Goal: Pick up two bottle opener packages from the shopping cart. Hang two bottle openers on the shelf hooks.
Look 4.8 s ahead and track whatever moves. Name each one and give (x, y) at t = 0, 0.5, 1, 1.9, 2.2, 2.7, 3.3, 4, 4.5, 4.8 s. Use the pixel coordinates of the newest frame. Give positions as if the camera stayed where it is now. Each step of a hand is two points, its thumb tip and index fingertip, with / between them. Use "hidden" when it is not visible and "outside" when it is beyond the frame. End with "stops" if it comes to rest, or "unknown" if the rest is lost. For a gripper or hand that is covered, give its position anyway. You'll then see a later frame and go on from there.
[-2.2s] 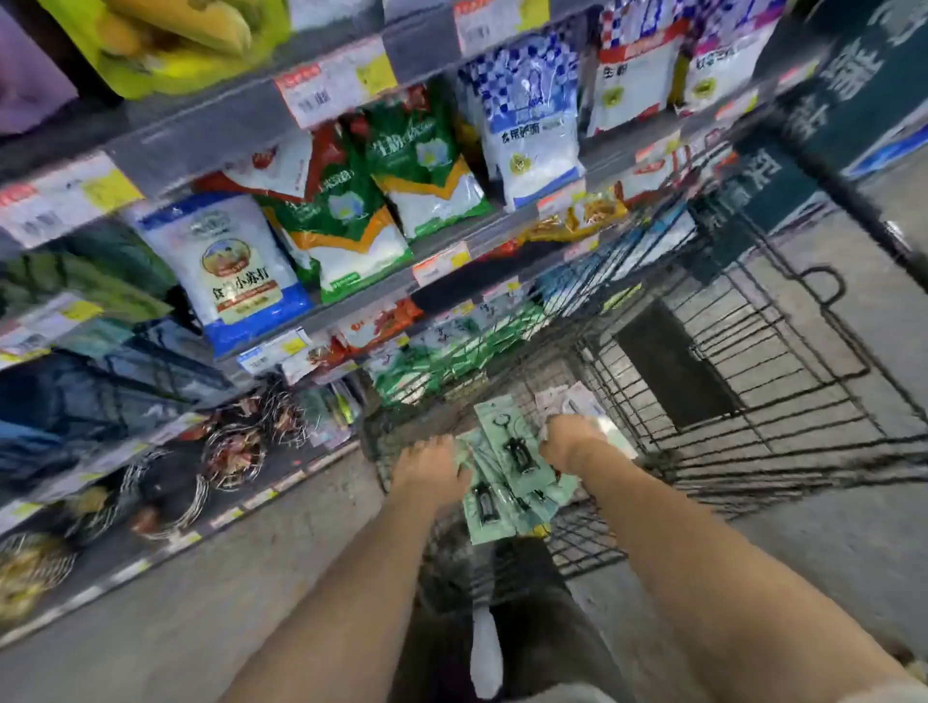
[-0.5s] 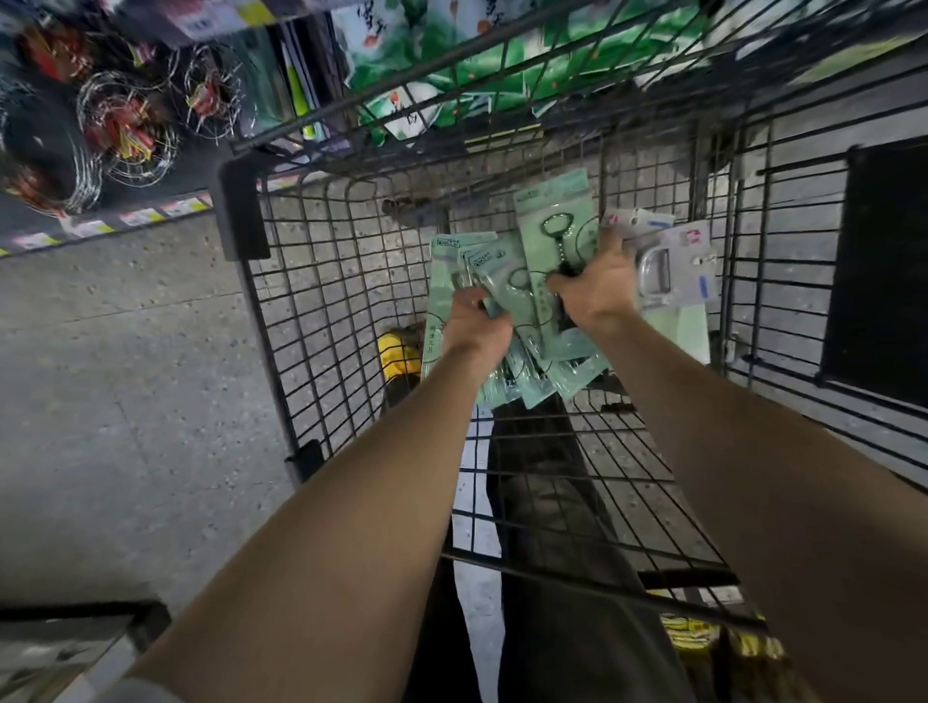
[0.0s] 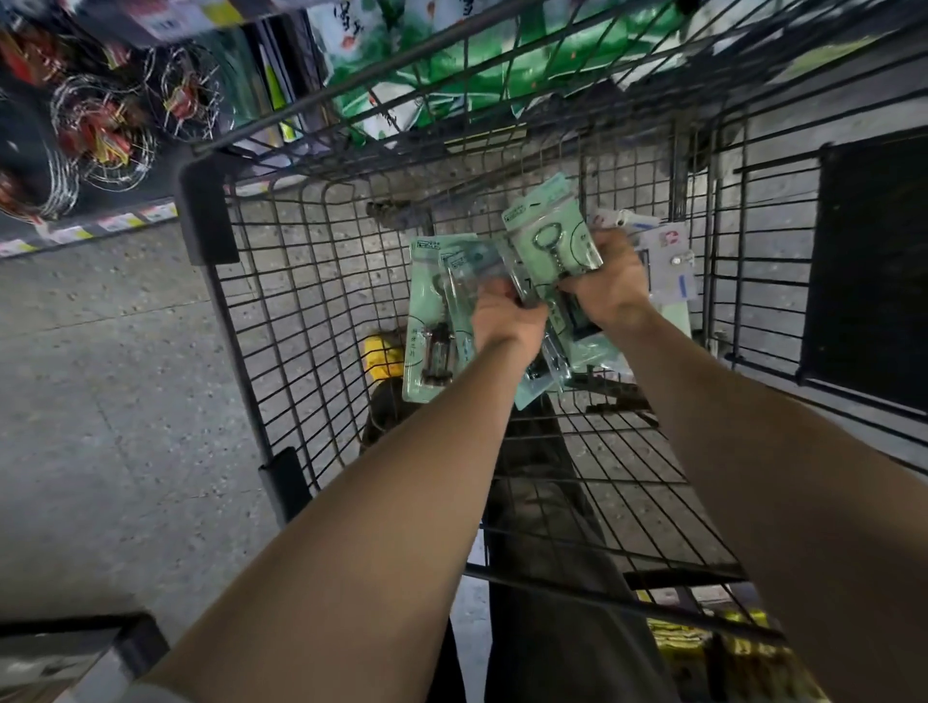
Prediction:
green bottle opener package: (563, 270) (597, 273) (522, 332) outside outside outside outside hidden hidden hidden
green bottle opener package: (489, 302) (506, 315) (352, 373) outside outside outside outside hidden hidden hidden
left hand: (546, 299)/(503, 289) (506, 321)/(494, 322) (353, 355)/(325, 348) outside outside outside outside unknown
right hand: (561, 281)/(587, 247) (612, 276)/(615, 272) (539, 311)/(577, 273) outside outside outside unknown

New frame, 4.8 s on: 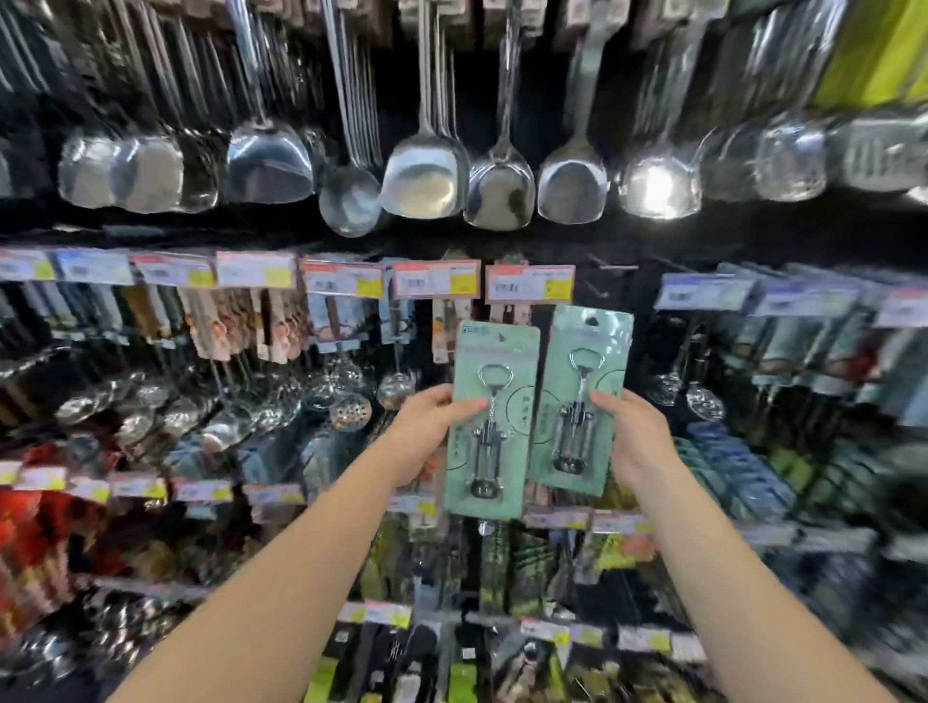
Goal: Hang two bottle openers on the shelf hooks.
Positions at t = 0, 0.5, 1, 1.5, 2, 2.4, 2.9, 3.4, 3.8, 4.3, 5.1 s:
green bottle opener package: (580, 400) (606, 372) (591, 329) (588, 270) (588, 270) hidden hidden hidden hidden hidden hidden
green bottle opener package: (490, 420) (535, 424) (566, 399) (593, 378) (583, 351) (577, 306) hidden hidden hidden hidden hidden
left hand: (487, 400)/(484, 394) (533, 409)/(530, 402) (569, 385)/(557, 381) (601, 363)/(584, 359) (578, 347)/(546, 343) (639, 430)/(631, 414) outside outside outside outside outside
right hand: (582, 390)/(589, 381) (610, 368)/(609, 361) (597, 340)/(604, 338) (618, 370)/(606, 356) (593, 349)/(597, 340) (666, 434)/(675, 410) outside outside outside outside outside

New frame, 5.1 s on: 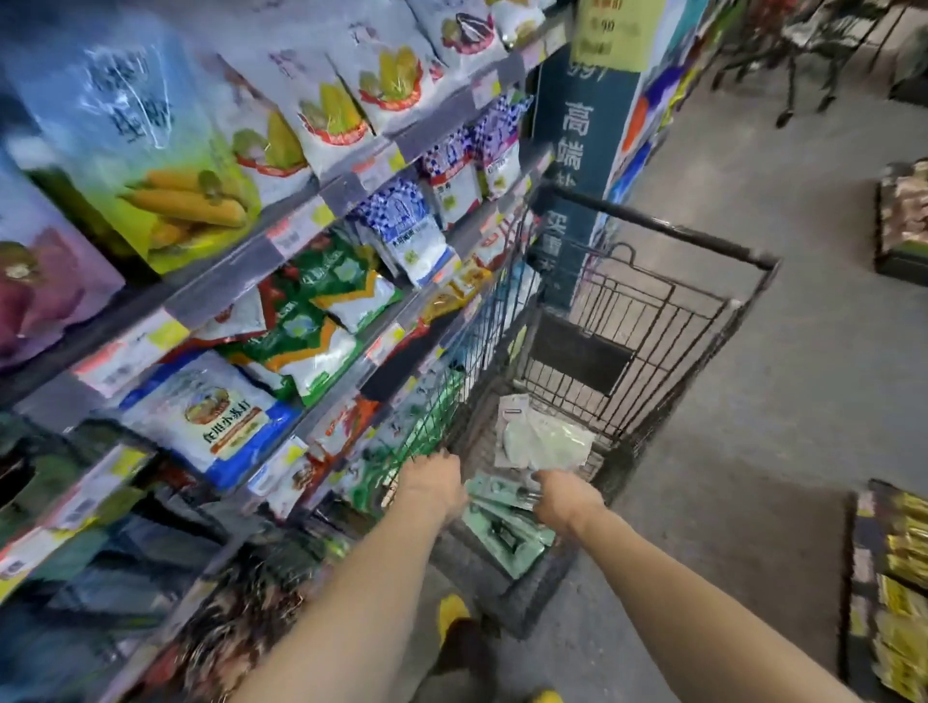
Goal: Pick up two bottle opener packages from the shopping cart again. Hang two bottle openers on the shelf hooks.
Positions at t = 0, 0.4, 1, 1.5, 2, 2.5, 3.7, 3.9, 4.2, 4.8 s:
green bottle opener package: (505, 493) (505, 493) (505, 493) (511, 487) (512, 487) (510, 453) outside outside hidden hidden
green bottle opener package: (509, 517) (509, 517) (509, 517) (502, 510) (493, 514) (476, 512) outside hidden hidden hidden
left hand: (466, 482)/(447, 466) (468, 464)/(451, 461) (488, 488)/(464, 497) (513, 507)/(492, 511) (497, 507)/(486, 514) (463, 514)/(449, 523) outside unknown
right hand: (546, 506)/(537, 483) (528, 458)/(529, 445) (544, 452)/(540, 448) (520, 485)/(524, 477) (515, 502)/(519, 479) (509, 458)/(512, 436) outside outside unknown

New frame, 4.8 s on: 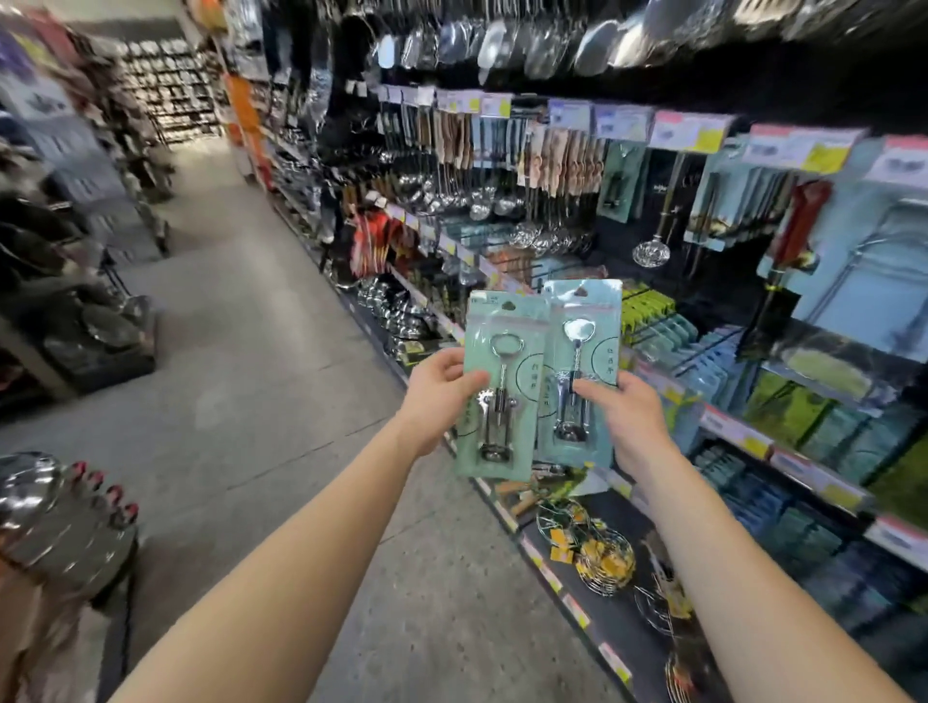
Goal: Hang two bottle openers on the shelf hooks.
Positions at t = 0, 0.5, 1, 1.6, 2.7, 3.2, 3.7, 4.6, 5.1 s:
green bottle opener package: (579, 373) (531, 285) (545, 233) (525, 188) (521, 167) (531, 104) (531, 104) (531, 104) hidden
green bottle opener package: (500, 386) (476, 293) (502, 251) (498, 202) (530, 207) (545, 217) (568, 206) (617, 187) (617, 187)
left hand: (487, 381)/(483, 364) (454, 279)/(458, 269) (477, 228)/(481, 221) (475, 182)/(479, 177) (487, 174)/(493, 168) (502, 181)/(506, 173) (517, 167)/(519, 157) (540, 175)/(546, 166) (536, 239)/(553, 235)
right hand: (567, 381)/(575, 373) (523, 291)/(535, 286) (543, 244)/(549, 236) (522, 196)/(528, 189) (529, 183)/(530, 178) (547, 189)/(544, 182) (534, 165)/(532, 169) (571, 168)/(601, 180) (558, 262)/(585, 262)

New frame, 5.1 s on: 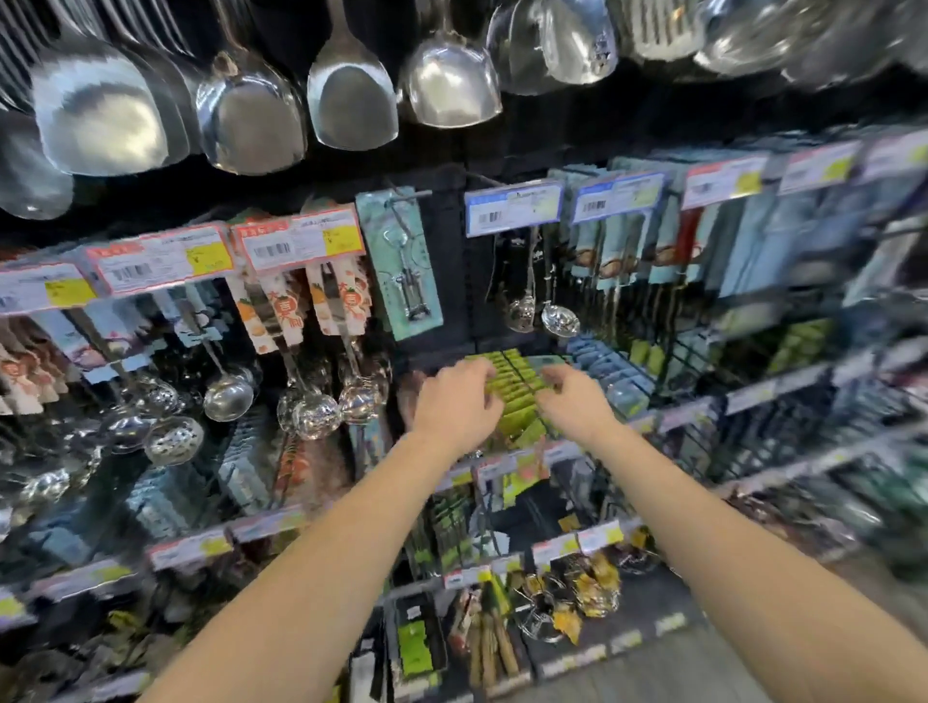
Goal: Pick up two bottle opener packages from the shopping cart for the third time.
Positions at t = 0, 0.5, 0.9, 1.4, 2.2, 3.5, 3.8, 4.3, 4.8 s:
left hand: (496, 392)/(495, 372) (826, 485)/(804, 458) outside outside outside outside outside outside outside
right hand: (535, 395)/(542, 371) (922, 527)/(924, 496) outside outside outside outside outside outside outside

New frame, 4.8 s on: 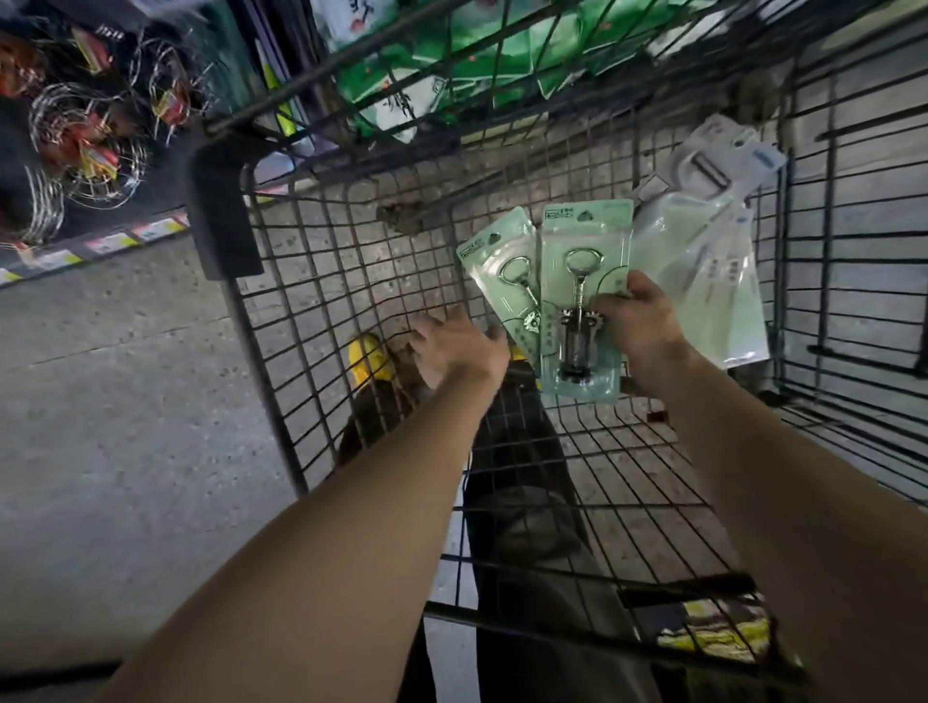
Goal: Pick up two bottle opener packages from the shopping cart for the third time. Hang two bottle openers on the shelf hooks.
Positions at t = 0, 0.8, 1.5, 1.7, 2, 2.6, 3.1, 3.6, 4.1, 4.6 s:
green bottle opener package: (583, 300) (602, 297) (655, 322) (567, 555) hidden hidden hidden hidden hidden hidden
green bottle opener package: (512, 286) (523, 277) (337, 320) outside hidden hidden hidden hidden hidden hidden
left hand: (495, 320)/(453, 318) (521, 289)/(499, 274) (266, 353)/(265, 325) outside unknown
right hand: (593, 307)/(594, 294) (617, 299)/(629, 283) (734, 352)/(767, 231) outside/(654, 462) unknown

